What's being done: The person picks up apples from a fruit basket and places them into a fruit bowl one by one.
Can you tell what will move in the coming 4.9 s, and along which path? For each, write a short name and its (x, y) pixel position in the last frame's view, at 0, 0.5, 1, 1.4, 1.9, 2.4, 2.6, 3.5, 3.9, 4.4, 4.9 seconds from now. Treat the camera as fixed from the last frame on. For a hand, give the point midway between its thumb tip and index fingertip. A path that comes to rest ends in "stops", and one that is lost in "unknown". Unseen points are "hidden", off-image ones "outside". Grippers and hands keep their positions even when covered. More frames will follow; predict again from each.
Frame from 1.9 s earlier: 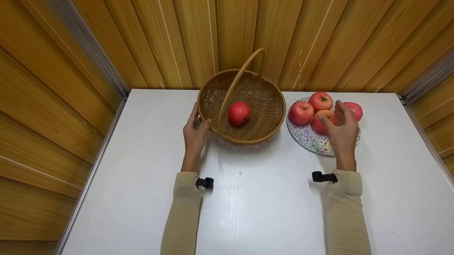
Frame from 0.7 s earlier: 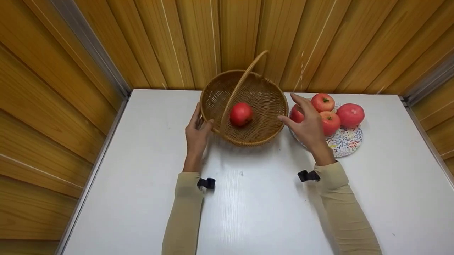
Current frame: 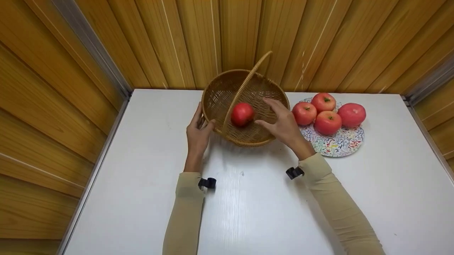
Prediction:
red apple: (243, 114) (243, 114) (243, 114) (243, 114) (244, 114) (245, 114) (247, 114) (250, 117) (250, 112) (253, 109) (259, 108)
right hand: (263, 112) (257, 113) (251, 114) (249, 118) (250, 115) (250, 118) (252, 116) (251, 117) (253, 114) (256, 110) (263, 109)

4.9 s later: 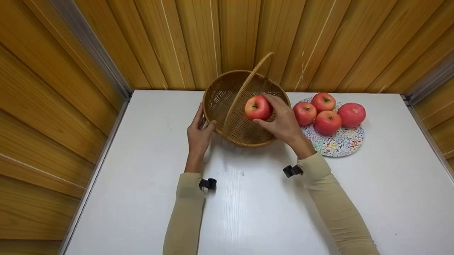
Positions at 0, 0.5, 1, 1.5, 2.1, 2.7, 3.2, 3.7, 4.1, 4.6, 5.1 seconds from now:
red apple: (258, 108) (266, 107) (279, 109) (289, 111) (308, 111) (317, 114) (319, 117) (320, 119) (320, 120) (317, 125) (314, 129)
right hand: (262, 109) (271, 109) (285, 111) (296, 113) (316, 112) (326, 114) (327, 118) (328, 119) (328, 122) (326, 127) (322, 130)

